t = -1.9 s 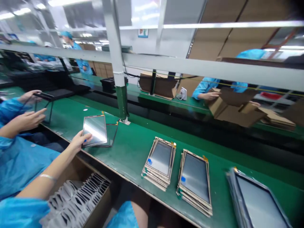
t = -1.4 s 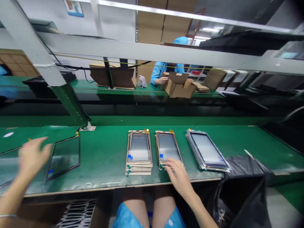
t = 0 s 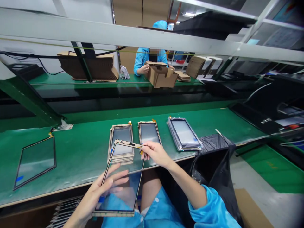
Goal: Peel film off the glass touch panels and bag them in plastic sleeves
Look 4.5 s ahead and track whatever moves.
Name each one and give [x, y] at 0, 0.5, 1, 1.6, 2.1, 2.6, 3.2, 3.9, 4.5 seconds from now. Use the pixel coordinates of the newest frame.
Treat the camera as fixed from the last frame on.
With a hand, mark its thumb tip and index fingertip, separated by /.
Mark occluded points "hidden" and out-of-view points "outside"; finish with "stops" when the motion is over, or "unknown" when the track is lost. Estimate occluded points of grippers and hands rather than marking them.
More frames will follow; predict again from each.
black-framed glass touch panel: [122, 179] [124, 193] [119, 192] [121, 190] [121, 187] [113, 152] [113, 152] [121, 159] [112, 156]
left hand: [112, 176]/[119, 164] [115, 193]/[123, 179] [113, 186]/[122, 175] [116, 189]/[125, 176] [115, 181]/[123, 170] [109, 153]/[108, 145] [109, 160]/[109, 147] [113, 164]/[112, 149] [108, 168]/[105, 152]
right hand: [141, 146]/[141, 152] [134, 158]/[133, 159] [142, 162]/[143, 167] [138, 155]/[137, 158] [140, 162]/[141, 168] [199, 185]/[201, 190] [144, 166]/[144, 170] [180, 124]/[181, 126] [143, 166]/[142, 170]

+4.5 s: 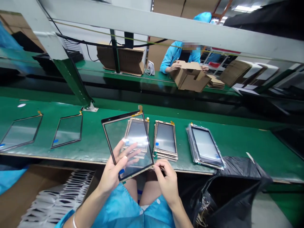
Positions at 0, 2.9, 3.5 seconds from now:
black-framed glass touch panel: [129, 145] [101, 131] [103, 126]
left hand: [126, 156]/[124, 140] [98, 131]/[96, 123] [131, 137]/[129, 128]
right hand: [155, 163]/[154, 167] [153, 150]/[151, 148] [146, 132]/[145, 132]

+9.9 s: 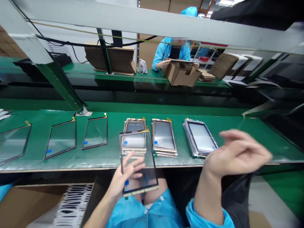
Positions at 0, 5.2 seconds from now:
black-framed glass touch panel: [95, 132] [73, 137]
black-framed glass touch panel: [138, 161] [115, 138]
left hand: [132, 165]/[133, 151] [97, 143]/[96, 134]
right hand: [229, 142]/[226, 145] [109, 136]/[116, 132]

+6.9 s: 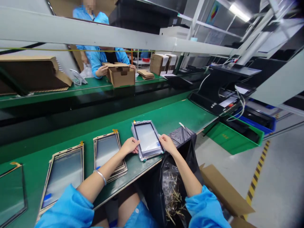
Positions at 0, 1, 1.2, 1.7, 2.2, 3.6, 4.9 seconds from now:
black-framed glass touch panel: [148, 138] [145, 139] [145, 139] [149, 134] [137, 141] [77, 200] outside
left hand: [141, 141]/[139, 143] [137, 138]/[135, 138] [138, 135]/[137, 134] [148, 127]/[148, 126] [130, 134]/[132, 129] outside/[72, 217] outside/[80, 227]
right hand: [158, 136]/[161, 141] [144, 144]/[143, 142] [152, 137]/[151, 133] [154, 135]/[151, 133] [134, 169]/[128, 160] outside/[60, 224] [75, 205]/[62, 206]

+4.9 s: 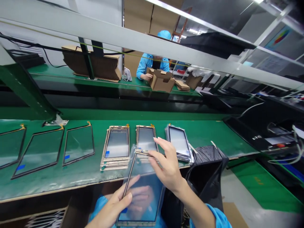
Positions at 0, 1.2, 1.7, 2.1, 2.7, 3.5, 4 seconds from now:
black-framed glass touch panel: [143, 189] [139, 167] [125, 159] [131, 167] [142, 182] [112, 165] [117, 141]
clear plastic film: hidden hidden [129, 165] [178, 162] hidden hidden hidden
clear plastic film: hidden hidden hidden hidden [144, 180] [153, 168] hidden
right hand: [154, 156]/[149, 152] [141, 168]/[139, 168] [129, 205]/[130, 186] [204, 165]/[197, 170] [167, 154]/[168, 162] [189, 173]/[185, 182] unknown

